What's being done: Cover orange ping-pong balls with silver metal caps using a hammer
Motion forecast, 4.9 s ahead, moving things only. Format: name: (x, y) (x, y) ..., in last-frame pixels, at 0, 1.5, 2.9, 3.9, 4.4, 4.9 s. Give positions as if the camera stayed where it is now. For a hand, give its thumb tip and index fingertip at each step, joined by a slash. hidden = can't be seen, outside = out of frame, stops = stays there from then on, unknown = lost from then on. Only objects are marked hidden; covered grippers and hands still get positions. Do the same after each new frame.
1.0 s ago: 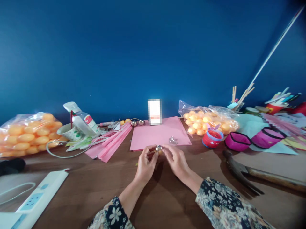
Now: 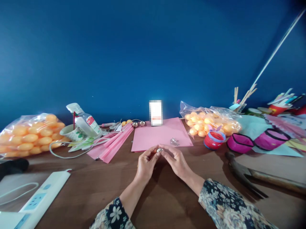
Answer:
right hand: (163, 152)/(160, 146) (164, 150)/(160, 145) (163, 153)/(160, 146) (162, 156)/(161, 149) (161, 157)/(164, 149) (181, 140)/(177, 139)

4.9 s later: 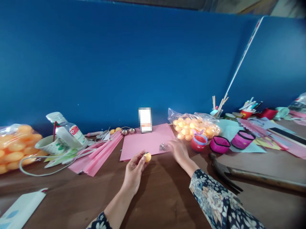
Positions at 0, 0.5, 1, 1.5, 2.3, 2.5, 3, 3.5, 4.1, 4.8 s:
left hand: (145, 157)/(144, 151) (145, 157)/(144, 151) (146, 158)/(143, 150) (148, 159)/(144, 150) (149, 160)/(146, 151) stops
right hand: (170, 145)/(166, 144) (169, 145)/(168, 147) (170, 144)/(169, 147) (154, 155)/(153, 156) (152, 157)/(151, 160) (151, 157)/(151, 160) (151, 157)/(151, 161) stops

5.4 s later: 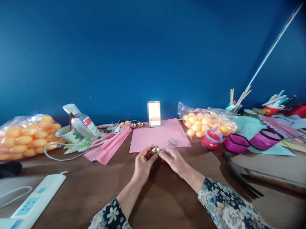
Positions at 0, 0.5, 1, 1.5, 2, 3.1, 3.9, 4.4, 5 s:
claw hammer with wooden handle: (258, 175) (258, 175) (258, 175) (258, 175) (258, 175) (258, 175) (258, 175) (258, 175) (268, 181)
right hand: (160, 153)/(161, 157) (160, 152)/(160, 157) (159, 152)/(160, 155) (160, 150)/(161, 150) (159, 156)/(159, 148) (160, 156)/(162, 149) (163, 158)/(161, 146) (265, 171)/(257, 157) (272, 184)/(250, 168)

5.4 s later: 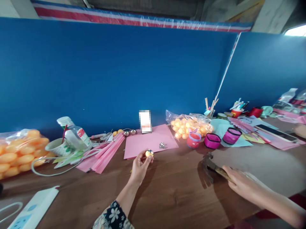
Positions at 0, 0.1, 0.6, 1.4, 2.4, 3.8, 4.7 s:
claw hammer with wooden handle: (222, 173) (221, 175) (197, 182) (174, 169) (176, 168) (172, 170) (172, 169)
left hand: (152, 156)/(149, 150) (152, 156)/(149, 149) (152, 157)/(147, 148) (147, 153)/(145, 146) stops
right hand: (231, 179)/(221, 172) (228, 181)/(220, 174) (190, 181)/(191, 185) (168, 152)/(164, 158) (167, 158)/(163, 157) stops

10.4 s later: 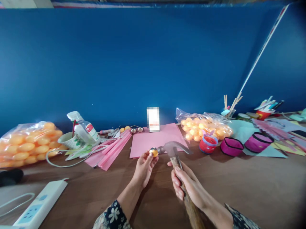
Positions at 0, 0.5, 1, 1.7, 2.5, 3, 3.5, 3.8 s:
claw hammer with wooden handle: (180, 175) (182, 175) (181, 175) (180, 176) (183, 174) (182, 178) (181, 183) (186, 183)
left hand: (152, 153)/(153, 151) (153, 154)/(153, 148) (153, 154)/(152, 148) (154, 155)/(155, 149) (155, 156)/(153, 146) (157, 158)/(155, 151) (159, 162)/(154, 152) (160, 163)/(156, 154)
right hand: (175, 167)/(171, 165) (175, 166)/(171, 165) (176, 166)/(171, 164) (175, 166)/(171, 165) (177, 166)/(172, 164) (177, 168)/(171, 166) (173, 172)/(169, 169) (181, 170)/(174, 171)

